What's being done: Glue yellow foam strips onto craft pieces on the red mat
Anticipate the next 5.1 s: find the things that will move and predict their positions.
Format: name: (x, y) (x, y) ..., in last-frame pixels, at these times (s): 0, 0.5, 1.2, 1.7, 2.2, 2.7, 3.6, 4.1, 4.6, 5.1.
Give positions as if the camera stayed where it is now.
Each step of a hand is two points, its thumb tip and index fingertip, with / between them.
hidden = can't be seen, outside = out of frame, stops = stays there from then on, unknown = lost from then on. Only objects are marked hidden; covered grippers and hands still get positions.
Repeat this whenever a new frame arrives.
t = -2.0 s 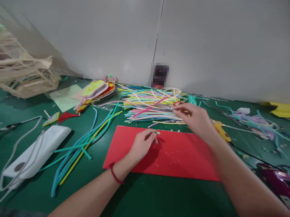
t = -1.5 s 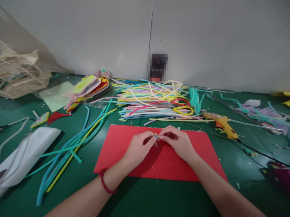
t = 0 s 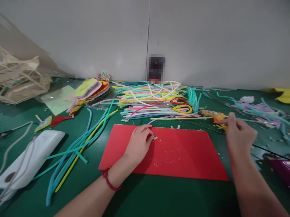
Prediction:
yellow hot glue gun: (219, 119) (224, 116) (219, 108) (190, 121) (184, 123) (187, 122) (213, 120) stops
small bent yellow craft piece: (155, 137) (155, 137) (152, 127) (154, 128) (153, 128) (154, 127) (156, 137) stops
long pale yellow foam strip: (176, 119) (176, 119) (176, 119) (176, 119) (176, 119) (176, 119) (176, 119) (178, 122) (180, 127) (174, 125)
left hand: (150, 135)/(153, 139) (150, 135)/(154, 138) (147, 126)/(149, 129) (150, 127)/(150, 130) (150, 127)/(150, 130) (149, 127)/(150, 130) (151, 137)/(153, 140) (149, 132)/(152, 136) (149, 131)/(152, 134) (146, 129)/(150, 131)
right hand: (228, 115)/(219, 120) (225, 120)/(229, 125) (209, 117)/(216, 117) (178, 131)/(188, 123) (176, 133)/(184, 129) (177, 132)/(184, 127) (220, 120)/(222, 121) (188, 122)/(187, 121) (191, 123)/(189, 124) (186, 122)/(182, 122)

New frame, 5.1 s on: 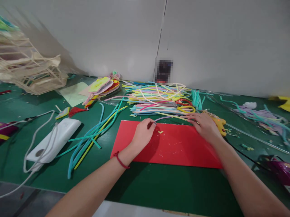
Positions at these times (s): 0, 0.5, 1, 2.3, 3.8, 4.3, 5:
long pale yellow foam strip: (180, 118) (175, 117) (174, 114) (171, 136) (170, 137) (167, 134) (167, 134)
left hand: (153, 123)/(156, 125) (153, 116)/(155, 118) (152, 118)/(155, 118) (163, 149)/(162, 138) (166, 156)/(163, 139) (166, 154)/(164, 138) (155, 129)/(157, 131)
right hand: (190, 120)/(187, 120) (187, 126)/(184, 126) (185, 127)/(182, 128) (173, 144)/(173, 149) (172, 145)/(173, 149) (168, 139)/(167, 140) (169, 138)/(169, 142)

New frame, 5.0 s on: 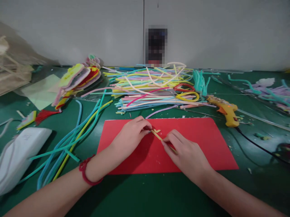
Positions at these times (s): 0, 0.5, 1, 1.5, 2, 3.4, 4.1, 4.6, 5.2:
long pale yellow foam strip: (163, 141) (163, 141) (164, 141) (164, 141) (163, 140) (175, 141) (209, 146) (209, 145) (203, 134)
left hand: (149, 129)/(151, 131) (149, 128)/(152, 130) (150, 128)/(154, 130) (150, 127)/(154, 128) (150, 127)/(151, 129) (156, 133)/(156, 134) (157, 132)/(157, 132) (156, 134)/(156, 134) (157, 137)/(158, 137)
right hand: (166, 140)/(166, 144) (166, 141)/(166, 144) (166, 141)/(167, 144) (167, 141)/(167, 144) (166, 140)/(167, 144) (169, 138)/(168, 141) (171, 138)/(165, 139) stops

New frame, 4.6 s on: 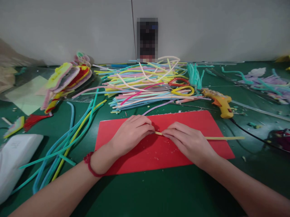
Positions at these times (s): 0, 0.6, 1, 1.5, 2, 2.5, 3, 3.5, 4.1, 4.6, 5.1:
small bent yellow craft piece: (152, 127) (152, 127) (152, 127) (151, 128) (154, 133) stops
long pale yellow foam strip: (205, 138) (199, 128) (190, 118) (188, 119) (184, 115) (181, 116) stops
left hand: (153, 131)/(153, 131) (155, 134)/(155, 134) (160, 148)/(163, 150) (145, 121)/(146, 122) (153, 130)/(154, 131) (156, 135)/(156, 134) (156, 140)/(155, 136) (153, 133)/(155, 135) (152, 130)/(154, 134) (151, 125)/(152, 131) (152, 129)/(153, 133)
right hand: (168, 134)/(162, 135) (170, 133)/(163, 135) (170, 138)/(165, 140) (172, 133)/(164, 137) (168, 132)/(161, 136) (165, 131)/(159, 135) stops

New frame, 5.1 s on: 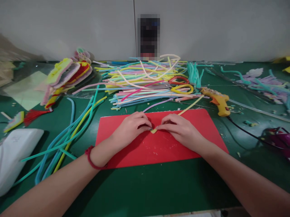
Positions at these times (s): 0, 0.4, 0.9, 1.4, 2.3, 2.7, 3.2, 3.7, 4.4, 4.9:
small bent yellow craft piece: (153, 130) (153, 130) (153, 129) (153, 130) (154, 129) (153, 129) (153, 130) (154, 131) (158, 114) (146, 112)
long pale yellow foam strip: (180, 114) (180, 114) (180, 113) (180, 113) (181, 113) (182, 112) (183, 113) (184, 111) (197, 97) (184, 101)
left hand: (151, 125)/(152, 129) (150, 122)/(151, 125) (150, 121)/(151, 125) (150, 123)/(151, 130) (151, 127)/(154, 130) (147, 118)/(150, 121) (142, 106)/(148, 109) (139, 109)/(145, 112) (141, 109)/(147, 113) (147, 114)/(150, 113)
right hand: (166, 126)/(156, 130) (166, 126)/(156, 129) (165, 125)/(157, 129) (165, 125)/(157, 130) (164, 126)/(157, 128) (164, 125)/(159, 127) (166, 124)/(162, 124) (170, 121)/(166, 125) (179, 108)/(173, 110) (167, 111)/(161, 110)

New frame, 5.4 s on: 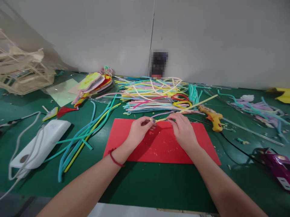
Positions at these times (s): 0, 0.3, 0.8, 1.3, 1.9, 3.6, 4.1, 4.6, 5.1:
scissors with yellow and red handles: (174, 101) (174, 101) (174, 101) (174, 101) (174, 101) (190, 90) (219, 106) (179, 121) (177, 127)
small bent yellow craft piece: (153, 121) (154, 121) (154, 121) (152, 119) (153, 120) (149, 117) (137, 94) (142, 91) (155, 104)
long pale yellow foam strip: (185, 110) (186, 108) (187, 108) (185, 110) (188, 110) (180, 103) (160, 61) (187, 68) (198, 106)
left hand: (153, 121)/(154, 123) (154, 121)/(155, 123) (156, 125)/(156, 122) (154, 120)/(154, 121) (155, 120)/(153, 123) (150, 116)/(149, 121) (140, 91)/(140, 95) (147, 91)/(144, 98) (157, 105)/(157, 110)
right hand: (171, 120)/(166, 120) (172, 120)/(167, 120) (172, 119)/(167, 120) (170, 120)/(165, 121) (170, 120)/(166, 117) (193, 98)/(197, 96) (197, 110)/(200, 118) (172, 130)/(174, 131) (169, 134)/(174, 137)

